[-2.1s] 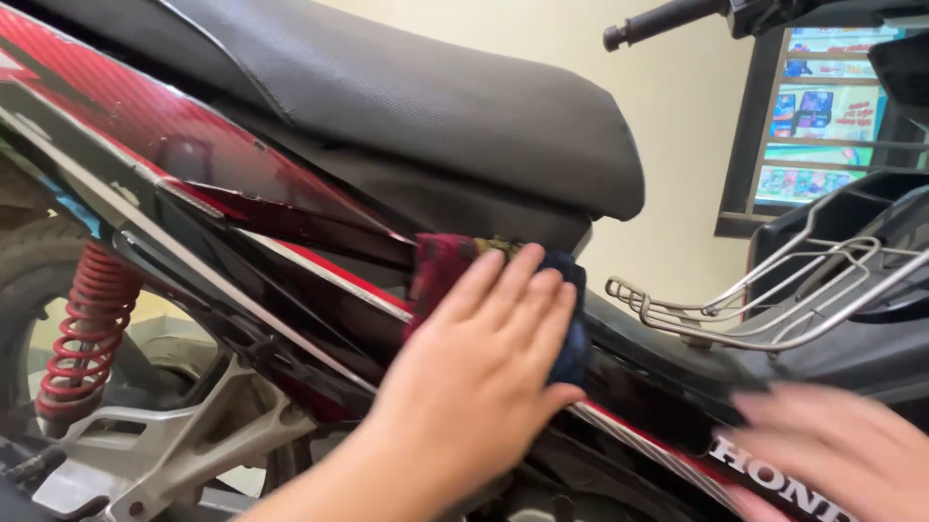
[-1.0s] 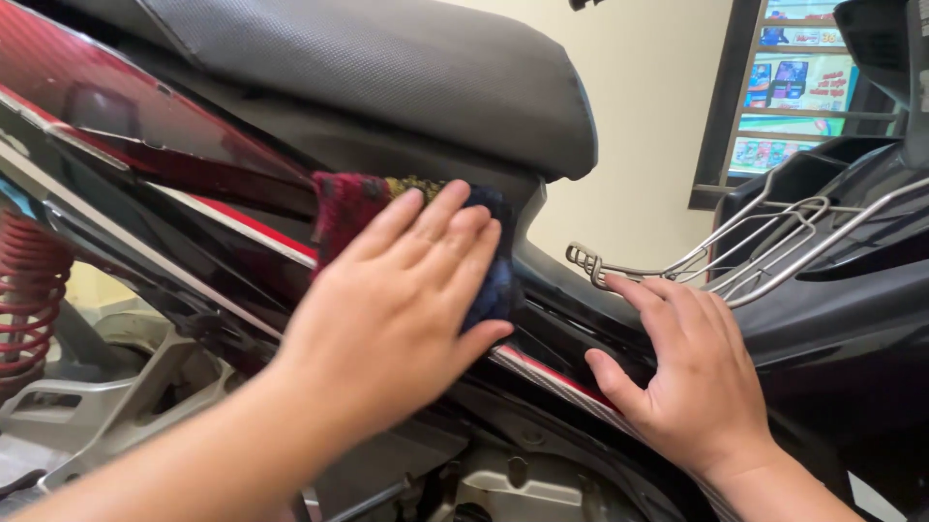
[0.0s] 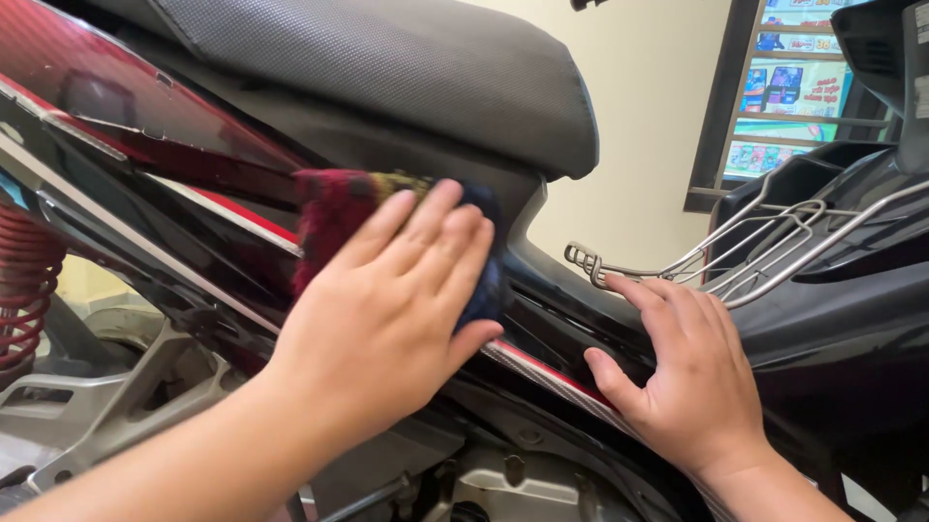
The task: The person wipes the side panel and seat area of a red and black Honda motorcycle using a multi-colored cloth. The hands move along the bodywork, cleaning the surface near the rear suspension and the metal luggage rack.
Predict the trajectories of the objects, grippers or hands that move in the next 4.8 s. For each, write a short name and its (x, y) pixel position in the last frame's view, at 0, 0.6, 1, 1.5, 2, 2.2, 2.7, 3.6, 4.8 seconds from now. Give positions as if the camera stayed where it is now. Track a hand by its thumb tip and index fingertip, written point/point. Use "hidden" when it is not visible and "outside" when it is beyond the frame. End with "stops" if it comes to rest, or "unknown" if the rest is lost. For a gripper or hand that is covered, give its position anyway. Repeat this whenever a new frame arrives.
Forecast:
multi-colored cloth: (399, 249) (406, 234) (414, 235) (381, 232) (318, 234) (402, 249) (405, 275) (269, 242) (406, 246)
left hand: (494, 324)/(476, 217) (483, 334)/(482, 211) (503, 329)/(490, 214) (471, 346)/(476, 219) (402, 361)/(429, 222) (462, 362)/(490, 237) (485, 355)/(487, 245) (405, 321)/(395, 208) (474, 346)/(488, 232)

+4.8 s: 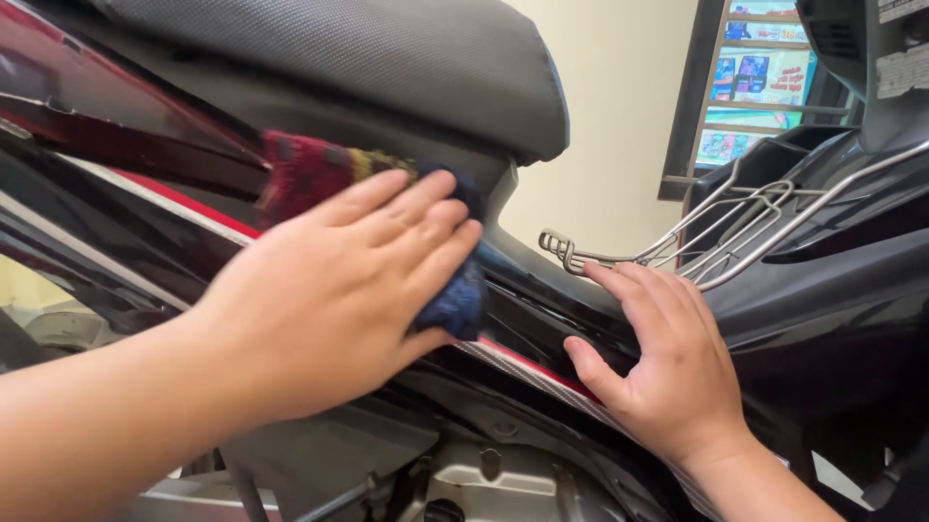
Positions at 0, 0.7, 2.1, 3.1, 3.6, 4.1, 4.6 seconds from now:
multi-colored cloth: (374, 232) (359, 235) (316, 200) (172, 186) (232, 223) (257, 174) (210, 168)
left hand: (448, 335)/(461, 216) (425, 336)/(449, 217) (425, 307)/(425, 177) (339, 257)/(287, 127) (351, 314)/(354, 178) (362, 286)/(384, 148) (325, 282)/(340, 143)

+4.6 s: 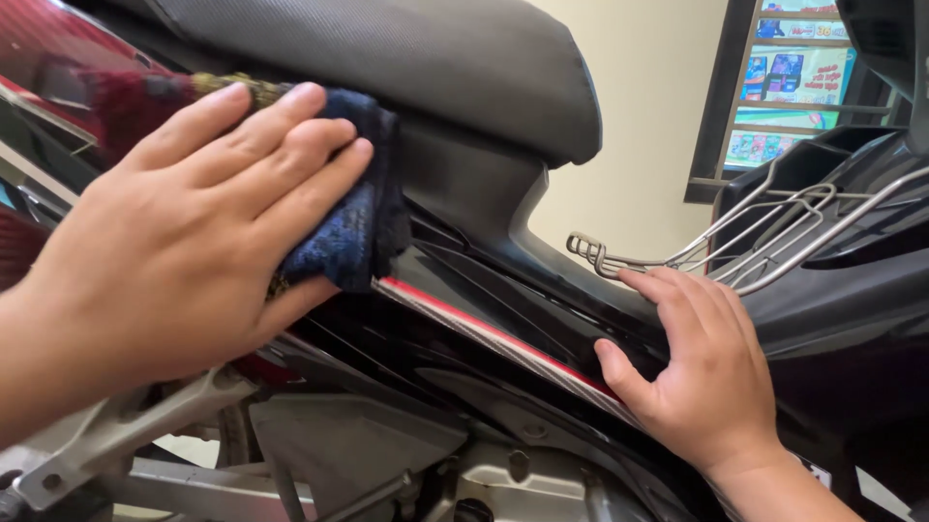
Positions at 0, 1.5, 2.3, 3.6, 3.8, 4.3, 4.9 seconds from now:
multi-colored cloth: (250, 177) (271, 216) (428, 223) (245, 222) (309, 253) (287, 222) (430, 216)
left hand: (353, 285)/(370, 152) (381, 300)/(386, 174) (500, 316)/(507, 203) (353, 320)/(374, 189) (419, 337)/(422, 211) (418, 313)/(415, 183) (499, 320)/(514, 211)

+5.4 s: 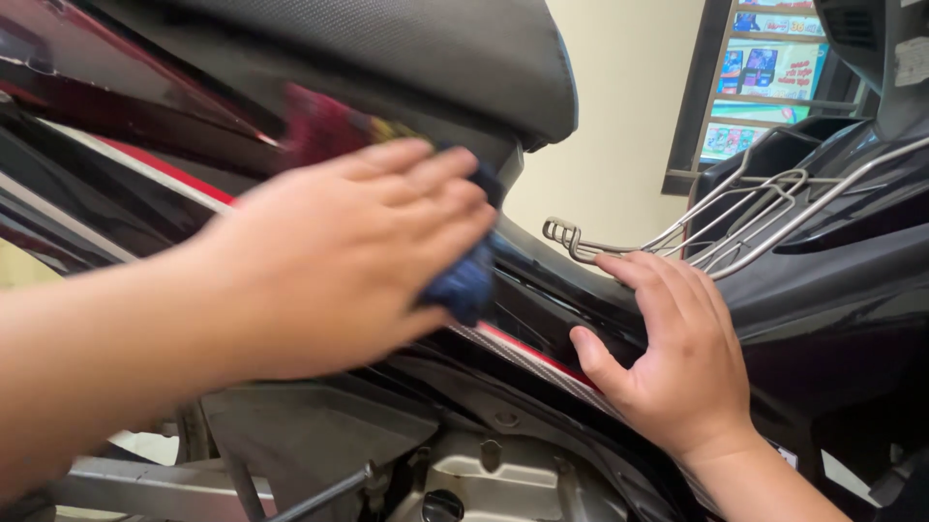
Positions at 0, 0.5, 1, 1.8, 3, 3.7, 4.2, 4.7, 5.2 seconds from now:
multi-colored cloth: (389, 200) (286, 234) (235, 216) (363, 213) (242, 188) (258, 236) (205, 194) (265, 208) (280, 161)
left hand: (450, 318)/(486, 203) (384, 334)/(409, 210) (368, 317)/(376, 177) (439, 315)/(457, 184) (337, 309)/(374, 173) (376, 334)/(388, 198) (344, 288)/(340, 148) (384, 304)/(403, 171) (368, 286)/(415, 159)

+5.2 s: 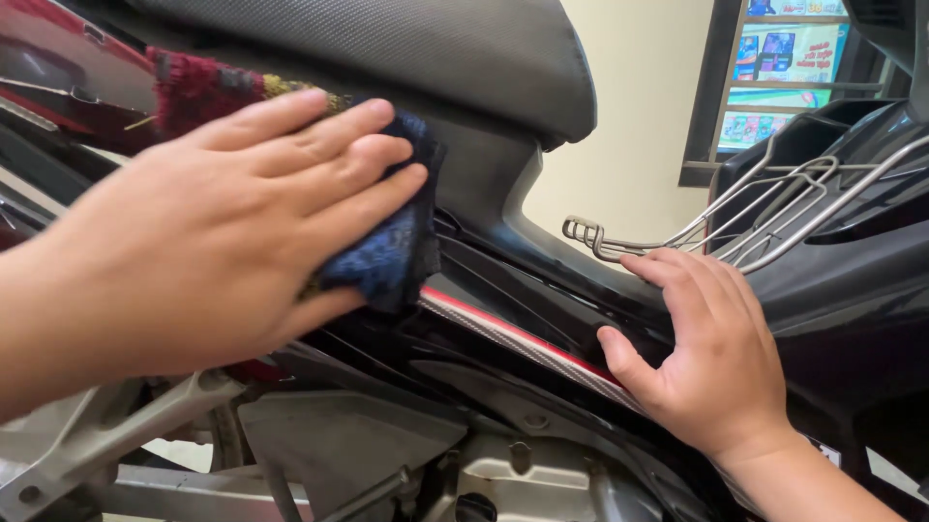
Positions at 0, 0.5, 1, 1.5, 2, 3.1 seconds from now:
multi-colored cloth: (293, 177) (324, 177) (339, 183) (356, 194) (358, 206) (288, 168)
left hand: (383, 297)/(426, 168) (407, 298)/(450, 174) (422, 302)/(461, 175) (440, 307)/(472, 179) (421, 323)/(449, 198) (358, 304)/(396, 163)
right hand: (611, 331)/(630, 265) (609, 329)/(630, 265) (608, 328)/(627, 266) (610, 329)/(623, 288) stops

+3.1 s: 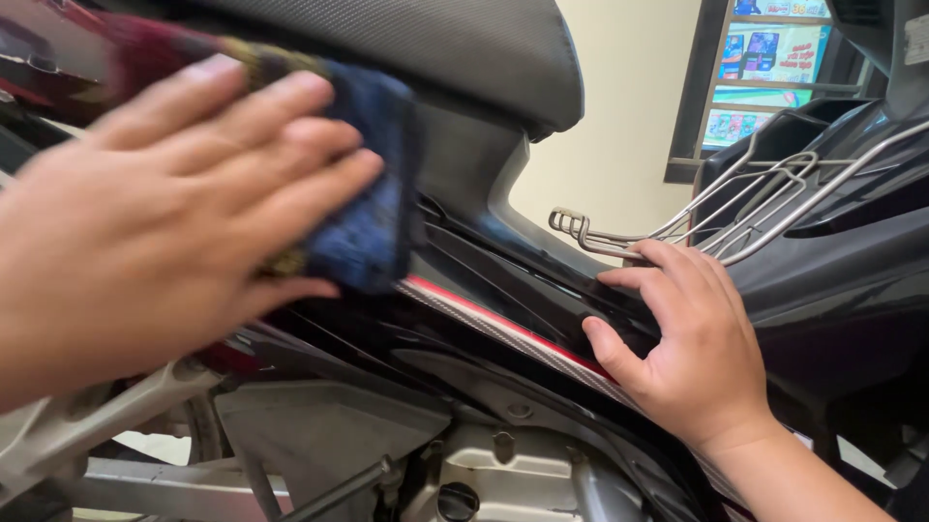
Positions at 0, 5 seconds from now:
multi-colored cloth: (261, 157) (354, 264)
left hand: (335, 296)/(373, 153) (432, 338)/(452, 240)

